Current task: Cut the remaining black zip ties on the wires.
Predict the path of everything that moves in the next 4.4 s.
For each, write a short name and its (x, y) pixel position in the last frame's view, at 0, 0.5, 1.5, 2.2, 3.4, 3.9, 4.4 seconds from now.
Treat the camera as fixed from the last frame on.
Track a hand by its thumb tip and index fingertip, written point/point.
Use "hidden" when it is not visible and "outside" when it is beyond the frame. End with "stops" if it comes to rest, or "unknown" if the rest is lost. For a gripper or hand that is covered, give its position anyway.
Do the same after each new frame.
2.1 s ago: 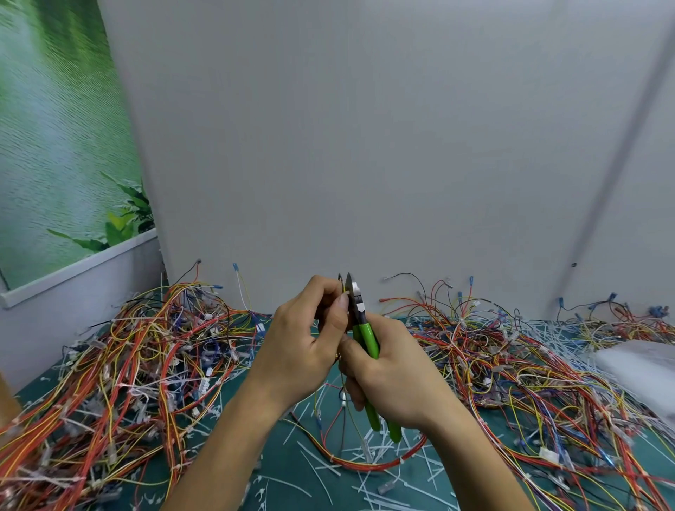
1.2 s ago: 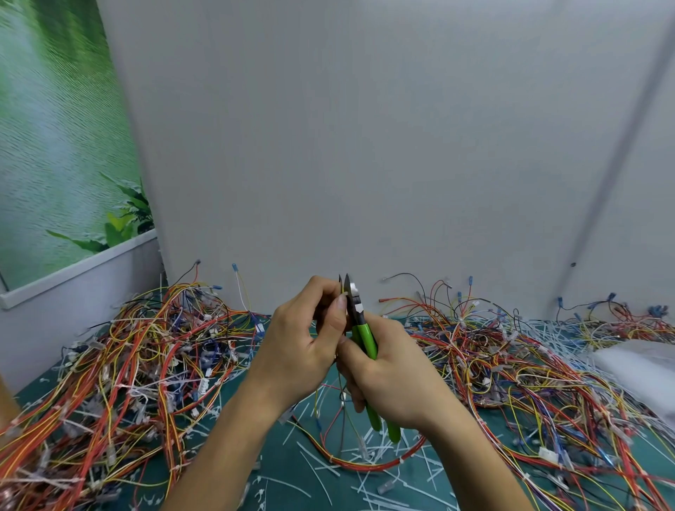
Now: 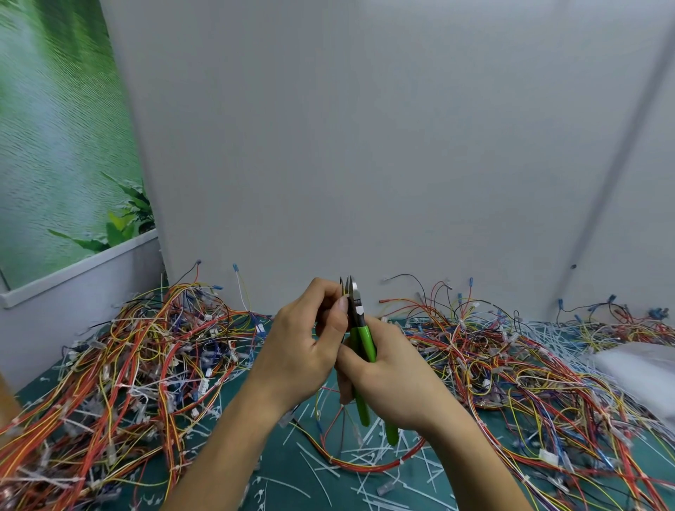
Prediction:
right hand: (333, 339)/(335, 352) (336, 339)/(338, 353) (334, 341)/(332, 353) (337, 337)/(339, 354) (339, 351)/(345, 361) (341, 355)/(344, 364) (339, 351)/(340, 361)

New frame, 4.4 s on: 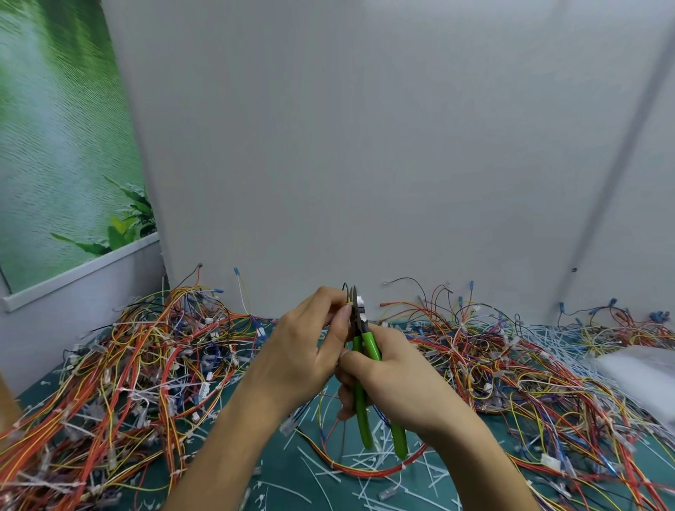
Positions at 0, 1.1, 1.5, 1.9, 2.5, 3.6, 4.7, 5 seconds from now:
green-handled cutting pliers: (367, 347) (370, 343) (371, 343) (371, 344) (372, 341) (386, 335) (406, 361) (400, 401)
red and yellow wire harness: (355, 472) (358, 471) (360, 472) (361, 471) (361, 471) (349, 390) (350, 388) (350, 395)
left hand: (349, 308)/(350, 315) (350, 308)/(349, 316) (348, 304)/(349, 314) (349, 302)/(350, 313) (347, 301)/(351, 307) (321, 286)/(335, 310) (326, 307)/(338, 308) (330, 300)/(339, 306)
right hand: (340, 355)/(341, 365) (348, 362)/(349, 367) (347, 351)/(347, 361) (353, 356)/(354, 365) (344, 336)/(347, 351) (352, 337)/(322, 340) (394, 369)/(393, 367) (391, 405)/(396, 398)

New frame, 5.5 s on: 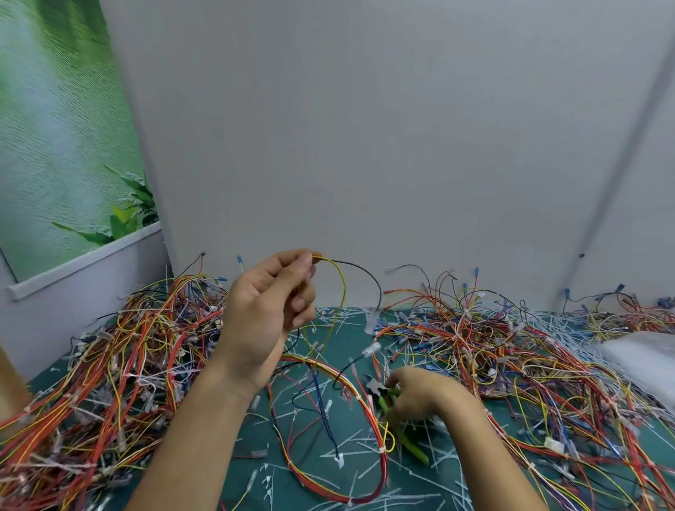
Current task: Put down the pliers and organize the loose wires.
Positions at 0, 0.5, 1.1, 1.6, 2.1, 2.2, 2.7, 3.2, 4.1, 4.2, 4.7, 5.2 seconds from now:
red and yellow wire harness: (337, 377) (338, 382) (339, 386) (342, 387) (334, 387) (333, 383) (336, 371) (342, 355) (346, 365) (362, 349) (356, 331) (324, 310)
left hand: (309, 263)/(321, 265) (342, 284)/(346, 280) (343, 290)/(345, 292) (355, 301)/(354, 302) (313, 286)/(316, 285) (314, 288)/(319, 286) (327, 325)/(322, 333) (314, 271)/(307, 283) (281, 259)/(295, 258) (289, 273)/(283, 254) (355, 283)/(352, 281) (300, 267)/(326, 275)
right hand: (380, 421)/(385, 383) (376, 287)/(348, 294) (390, 295)/(374, 316) (414, 308)/(395, 331) (443, 296)/(435, 326) (437, 299)/(437, 330) (484, 263)/(467, 282) (476, 269)/(458, 277) (331, 353)/(331, 330) (348, 326)/(351, 308) (349, 310)/(350, 297) (354, 297)/(396, 249)

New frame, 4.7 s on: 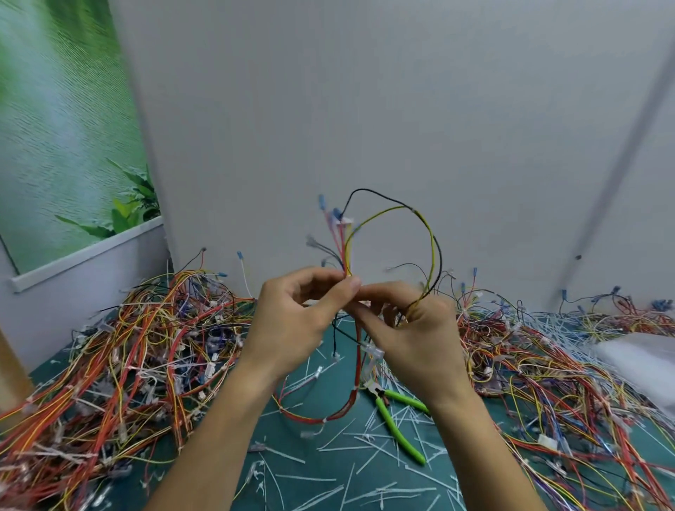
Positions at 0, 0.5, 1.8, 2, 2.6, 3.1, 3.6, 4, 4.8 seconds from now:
red and yellow wire harness: (356, 327) (325, 306) (350, 251) (359, 244) (333, 276) (349, 257) (363, 217) (346, 229) (310, 260)
left hand: (357, 280)/(354, 278) (302, 263)/(328, 272) (272, 233)/(289, 233) (297, 250)/(303, 234) (306, 249)/(301, 231) (276, 237)/(279, 229) (323, 265)/(306, 234) (349, 264)/(317, 234) (292, 249)/(256, 224)
right hand: (350, 306)/(351, 293) (356, 293)/(397, 247) (376, 283)/(371, 276) (384, 276)/(377, 273) (354, 303)/(353, 296) (378, 289)/(377, 295) (412, 257)/(375, 254) (353, 300)/(333, 299) (358, 307)/(352, 319)

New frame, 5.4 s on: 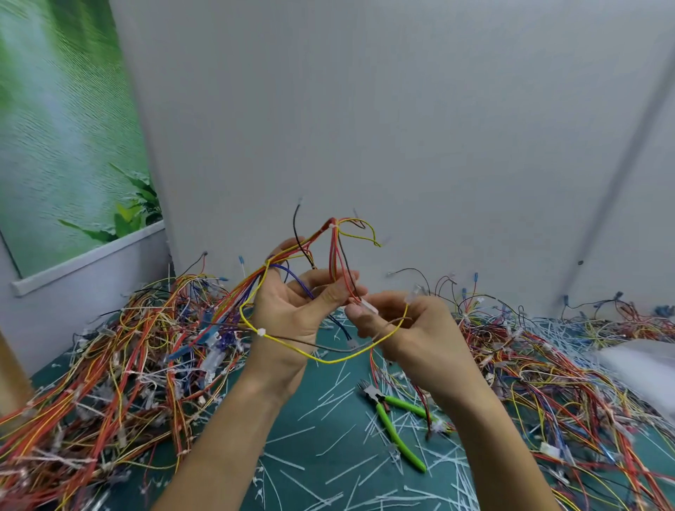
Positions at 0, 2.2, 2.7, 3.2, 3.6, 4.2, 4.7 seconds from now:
red and yellow wire harness: (333, 237) (306, 246) (339, 277) (346, 285) (358, 258) (361, 236) (375, 205)
left hand: (351, 278)/(315, 241) (293, 263)/(271, 258) (244, 272)/(264, 263) (241, 266)/(272, 273) (308, 267)/(314, 239) (284, 280)/(311, 266) (268, 276)/(294, 248)

